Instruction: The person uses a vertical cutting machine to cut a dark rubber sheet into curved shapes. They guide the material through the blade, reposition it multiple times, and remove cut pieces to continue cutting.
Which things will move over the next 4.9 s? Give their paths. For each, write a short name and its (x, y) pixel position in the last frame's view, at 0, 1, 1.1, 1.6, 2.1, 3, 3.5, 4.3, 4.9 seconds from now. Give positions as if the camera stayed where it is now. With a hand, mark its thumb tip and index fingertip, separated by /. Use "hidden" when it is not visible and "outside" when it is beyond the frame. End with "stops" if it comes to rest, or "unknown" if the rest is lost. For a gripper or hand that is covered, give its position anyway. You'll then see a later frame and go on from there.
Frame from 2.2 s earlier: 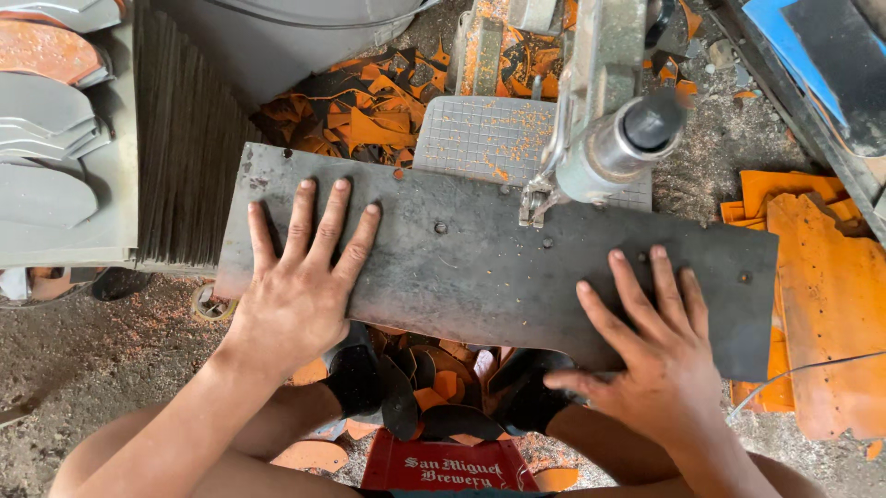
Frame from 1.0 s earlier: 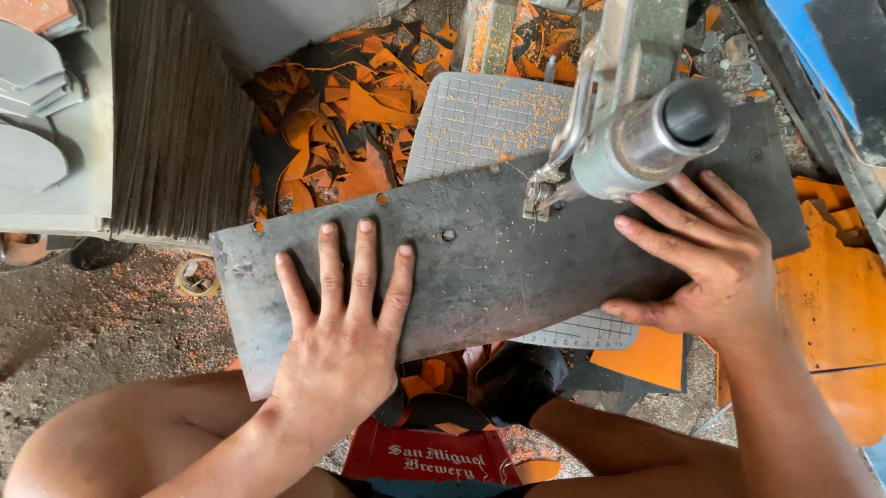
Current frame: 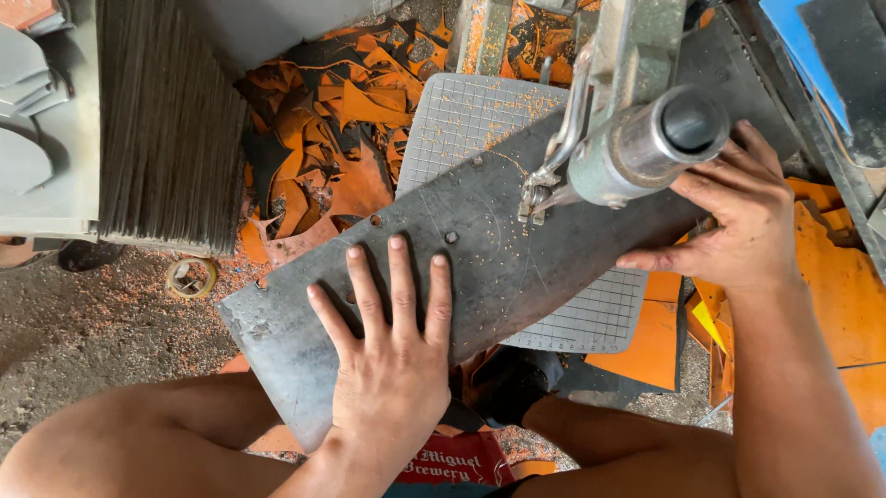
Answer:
dark rubber sheet: (485, 242) (489, 223) (489, 224) (485, 225) (488, 212) (484, 184) (484, 163) (499, 145) (487, 149)
left hand: (434, 336)/(430, 257) (451, 324)/(452, 230) (455, 327)/(450, 233) (483, 359)/(464, 248) (458, 296)/(469, 213) (458, 261)/(466, 167) (461, 242)/(465, 137) (463, 226)/(473, 122) (323, 123)/(261, 109)
right hand: (619, 258)/(658, 167) (627, 231)/(682, 177) (627, 229)/(681, 176) (613, 251)/(667, 193) (592, 288)/(651, 228) (590, 257)/(653, 198) (590, 240)/(647, 188) (594, 233)/(659, 189) (825, 157)/(819, 167)

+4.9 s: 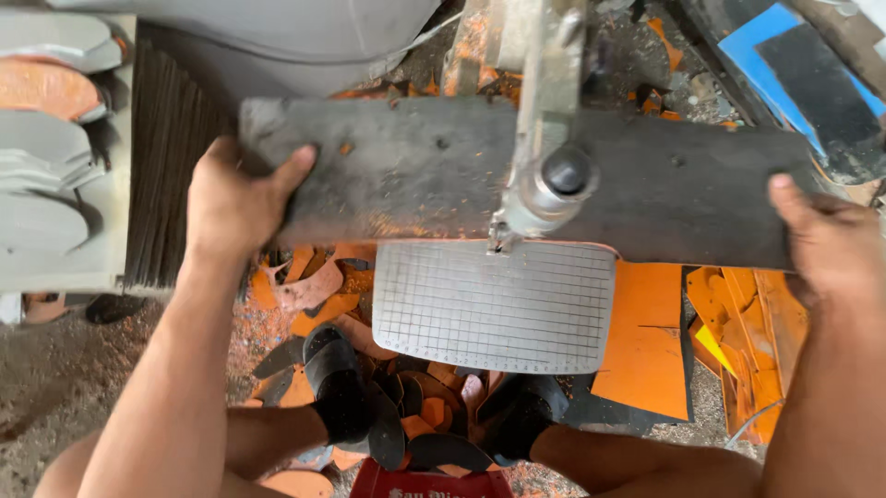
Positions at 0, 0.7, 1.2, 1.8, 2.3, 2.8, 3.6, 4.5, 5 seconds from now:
dark rubber sheet: (464, 173) (376, 370) (465, 379) (456, 370) (510, 356) (591, 346) (562, 320) (562, 290) (550, 276)
large dark rubber offcut: (678, 191) (650, 409) stops
left hand: (310, 159)/(256, 150) (262, 383)/(252, 354) (351, 381)/(352, 365) (327, 364)/(338, 357) (402, 395)/(397, 348) outside/(409, 387) (468, 427)/(439, 332) (431, 392)/(438, 372) (458, 382)/(456, 370)
right hand: (786, 159)/(788, 171) (775, 376)/(790, 363) (618, 376)/(626, 319) (577, 386)/(569, 320) (608, 356)/(614, 285) (677, 356)/(705, 287) (533, 427)/(532, 332) (507, 415)/(523, 304) (523, 397)/(538, 287)

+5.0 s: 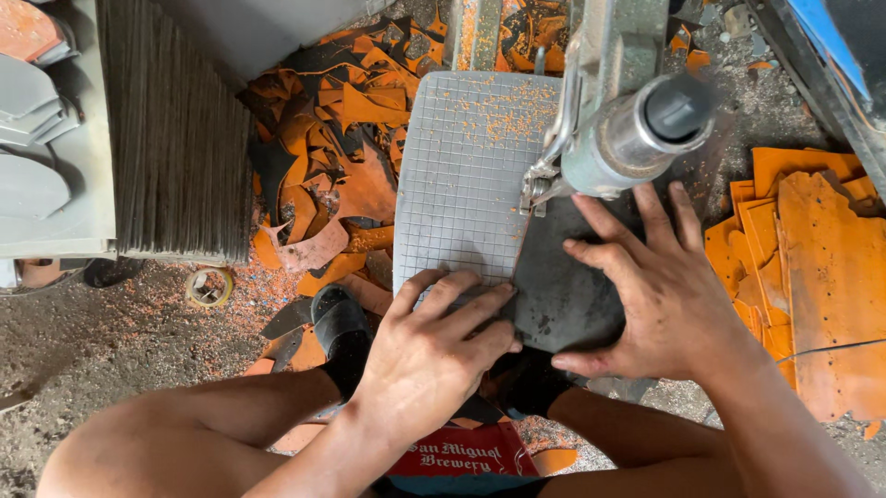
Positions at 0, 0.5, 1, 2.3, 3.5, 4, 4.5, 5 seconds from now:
dark rubber sheet: (595, 235) (590, 234) (587, 227) (598, 205) (627, 227) (628, 237) (622, 236) (612, 237)
left hand: (494, 349)/(492, 338) (512, 348)/(498, 335) (502, 345)/(492, 328) (506, 300)/(501, 290) (495, 316)/(485, 258) (504, 295)/(469, 222) (524, 361)/(460, 204) (523, 365)/(458, 205)
right hand: (559, 362)/(578, 247) (561, 357)/(578, 243) (554, 348)/(579, 238) (559, 319)/(583, 205) (618, 349)/(627, 277) (555, 353)/(596, 304) (539, 347)/(584, 289) (550, 373)/(564, 328)

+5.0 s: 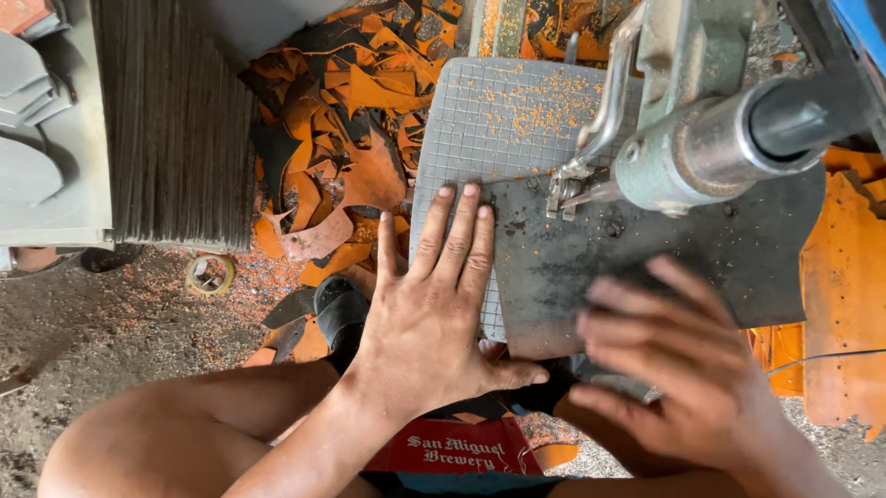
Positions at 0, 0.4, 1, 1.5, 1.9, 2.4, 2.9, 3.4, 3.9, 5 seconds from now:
dark rubber sheet: (644, 249) (648, 248) (650, 236) (644, 207) (650, 204) (647, 184) (639, 177) (645, 171) (650, 152) (648, 127)
left hand: (539, 380)/(476, 208) (527, 358)/(479, 195) (539, 341)/(479, 178) (574, 326)/(476, 181) (527, 288)/(480, 192) (511, 266)/(484, 199) (519, 260)/(484, 197) (514, 243)/(486, 179) (514, 233)/(486, 166) (521, 201)/(488, 135)
right hand: (568, 390)/(585, 343) (558, 352)/(578, 310) (570, 331)/(590, 282) (600, 314)/(613, 245) (621, 307)/(655, 240) (618, 300)/(660, 214) (627, 290)/(662, 211) (617, 288)/(662, 206) (615, 273)/(654, 190) (617, 237)/(656, 189)

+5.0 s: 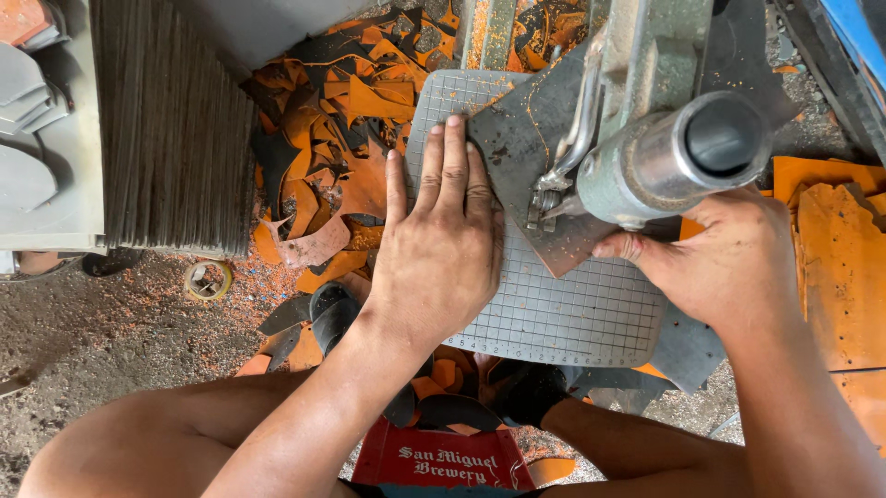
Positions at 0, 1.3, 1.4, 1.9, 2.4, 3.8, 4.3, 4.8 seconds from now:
dark rubber sheet: (623, 138) (699, 173) (700, 180) (713, 216) (713, 231) (696, 293) (549, 411) (521, 390)
left hand: (497, 211)/(465, 145) (514, 159)/(531, 97) (515, 159)/(535, 97) (470, 302)/(463, 240) (461, 296)/(470, 252) (518, 426)/(507, 391) (461, 465)/(464, 475) (421, 422)/(423, 407)
right hand: (596, 248)/(634, 201) (581, 262)/(638, 162) (575, 265)/(610, 159) (564, 260)/(613, 174) (560, 252)/(616, 174) (644, 268)/(740, 168) (599, 411)/(610, 307) (565, 375)/(573, 289)

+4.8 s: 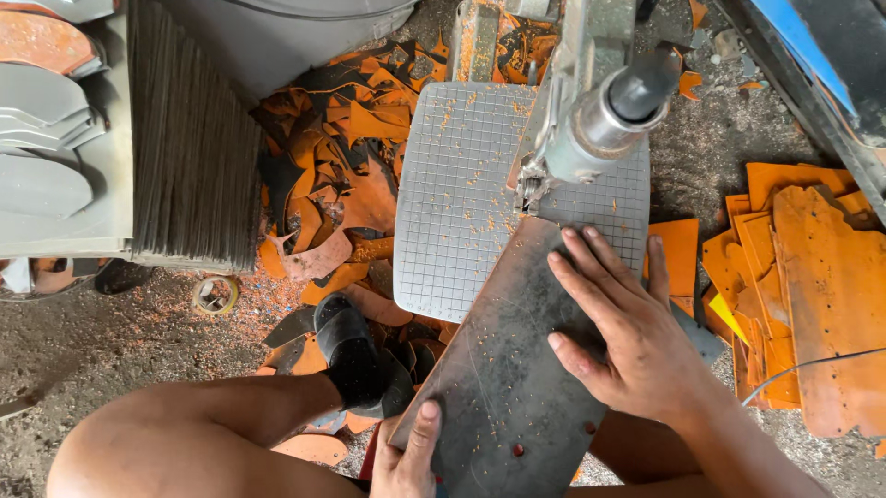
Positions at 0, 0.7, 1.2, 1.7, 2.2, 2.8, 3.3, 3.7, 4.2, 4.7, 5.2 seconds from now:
dark rubber sheet: (519, 367) (530, 359) (535, 355) (523, 342) (521, 332) (525, 314) (518, 300) (521, 299) (513, 300) (485, 284) (477, 271)
left hand: (426, 409)/(427, 399) (433, 404)/(439, 408) (449, 412)/(452, 411) (443, 385)/(456, 386) (445, 372)/(463, 378) (447, 345)/(470, 352) (442, 322)/(454, 355) (461, 373)/(444, 341) (472, 383)/(465, 353) (406, 333)/(419, 314) (398, 307)/(388, 299)
right hand: (557, 340)/(559, 260) (558, 329)/(557, 246) (558, 320)/(559, 246) (567, 283)/(555, 237) (575, 265)/(556, 226) (586, 241)/(557, 208) (590, 228)/(566, 205) (594, 225)/(567, 200) (594, 221)/(572, 193) (572, 328)/(574, 199) (565, 319)/(574, 192)

